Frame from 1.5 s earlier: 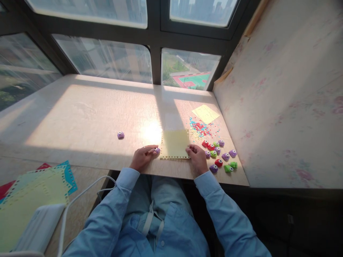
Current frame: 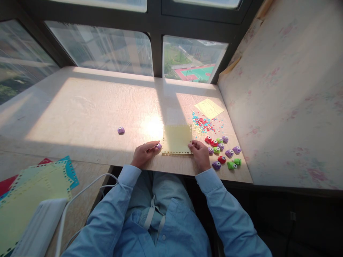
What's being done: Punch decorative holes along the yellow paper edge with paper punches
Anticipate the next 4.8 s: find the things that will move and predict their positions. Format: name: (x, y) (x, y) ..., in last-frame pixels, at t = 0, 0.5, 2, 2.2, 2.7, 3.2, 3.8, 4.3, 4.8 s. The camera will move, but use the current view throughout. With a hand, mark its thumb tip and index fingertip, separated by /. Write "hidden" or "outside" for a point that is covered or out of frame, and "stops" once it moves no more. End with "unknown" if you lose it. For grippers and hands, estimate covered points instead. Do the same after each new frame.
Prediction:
left hand: (157, 147)/(159, 144) (159, 148)/(160, 144) (158, 148)/(160, 146) (156, 145)/(157, 144) (161, 142)/(150, 150) (165, 143)/(152, 151) (164, 145)/(154, 149) stops
right hand: (189, 144)/(189, 142) (187, 143)/(188, 141) (178, 146)/(178, 141) (183, 143)/(182, 139) (185, 143)/(183, 143) (185, 143)/(184, 144) (185, 143)/(184, 144) (182, 145)/(181, 145) (182, 146)/(181, 145)

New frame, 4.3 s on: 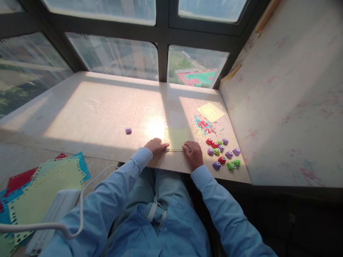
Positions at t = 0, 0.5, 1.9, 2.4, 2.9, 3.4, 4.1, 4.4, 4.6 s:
purple paper punch: hidden (162, 148) hidden hidden (126, 139) stops
left hand: (167, 145)/(160, 147) (167, 143)/(159, 147) (158, 145)/(157, 149) (132, 137)/(132, 138) (146, 144)/(147, 140) (159, 147)/(159, 147) (164, 139)/(163, 141) (179, 142)/(177, 140) (187, 143)/(183, 141)
right hand: (184, 146)/(183, 145) (185, 146)/(183, 146) (187, 145)/(184, 146) (187, 145)/(185, 146) (187, 145)/(185, 145) (189, 145)/(188, 144) (191, 144)/(190, 143) (188, 145)/(187, 143) (184, 146)/(182, 142)

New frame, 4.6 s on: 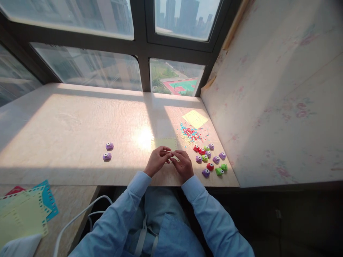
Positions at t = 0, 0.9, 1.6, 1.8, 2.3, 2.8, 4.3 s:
yellow paper with punched edges: (165, 146) (165, 146) (165, 146) (165, 146) (165, 146) (164, 150) (46, 170)
left hand: (175, 154)/(171, 153) (160, 152)/(161, 153) (153, 160)/(151, 162) (149, 159)/(147, 164) (144, 162)/(146, 163) (147, 167)/(145, 170) (149, 164)/(151, 166)
right hand: (172, 158)/(170, 154) (182, 156)/(179, 155) (204, 161)/(203, 158) (204, 158)/(202, 155) (179, 164)/(181, 158) (174, 161)/(179, 160) (60, 178)/(80, 168)

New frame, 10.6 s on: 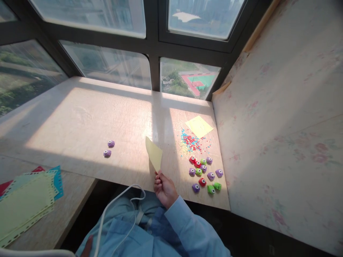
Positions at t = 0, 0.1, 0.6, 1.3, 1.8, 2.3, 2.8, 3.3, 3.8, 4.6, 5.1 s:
plain yellow paper sheet: (154, 153) (146, 155) (124, 163) (127, 164) (120, 165) (144, 160) (170, 152) (152, 141) (168, 141) (163, 141) (169, 142)
right hand: (159, 171)/(158, 173) (152, 172)/(152, 176) (135, 177)/(137, 180) (135, 178)/(141, 180) (143, 184)/(144, 184) (153, 194)/(154, 193) (162, 194)/(162, 193) (164, 195)/(163, 195) (161, 192)/(161, 193) (160, 192)/(159, 193) (165, 194)/(163, 194)

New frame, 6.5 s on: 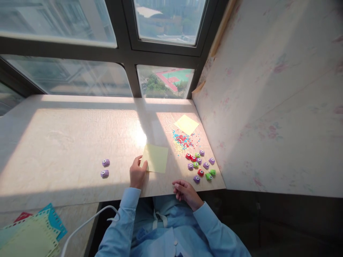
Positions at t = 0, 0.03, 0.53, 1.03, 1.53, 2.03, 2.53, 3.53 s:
plain yellow paper sheet: (155, 158) (156, 159) (170, 170) (166, 172) stops
left hand: (146, 161)/(143, 157) (147, 162)/(144, 158) (168, 171)/(163, 160) (172, 176)/(167, 164) (169, 176)/(165, 165) (167, 175)/(164, 167) (165, 173)/(164, 168) (162, 171)/(164, 170)
right hand: (175, 184)/(173, 185) (176, 185)/(174, 185) (201, 183)/(198, 179) (191, 170)/(191, 163) (188, 167)/(187, 162) (178, 168)/(175, 163) (179, 167)/(176, 160) (187, 145)/(186, 146)

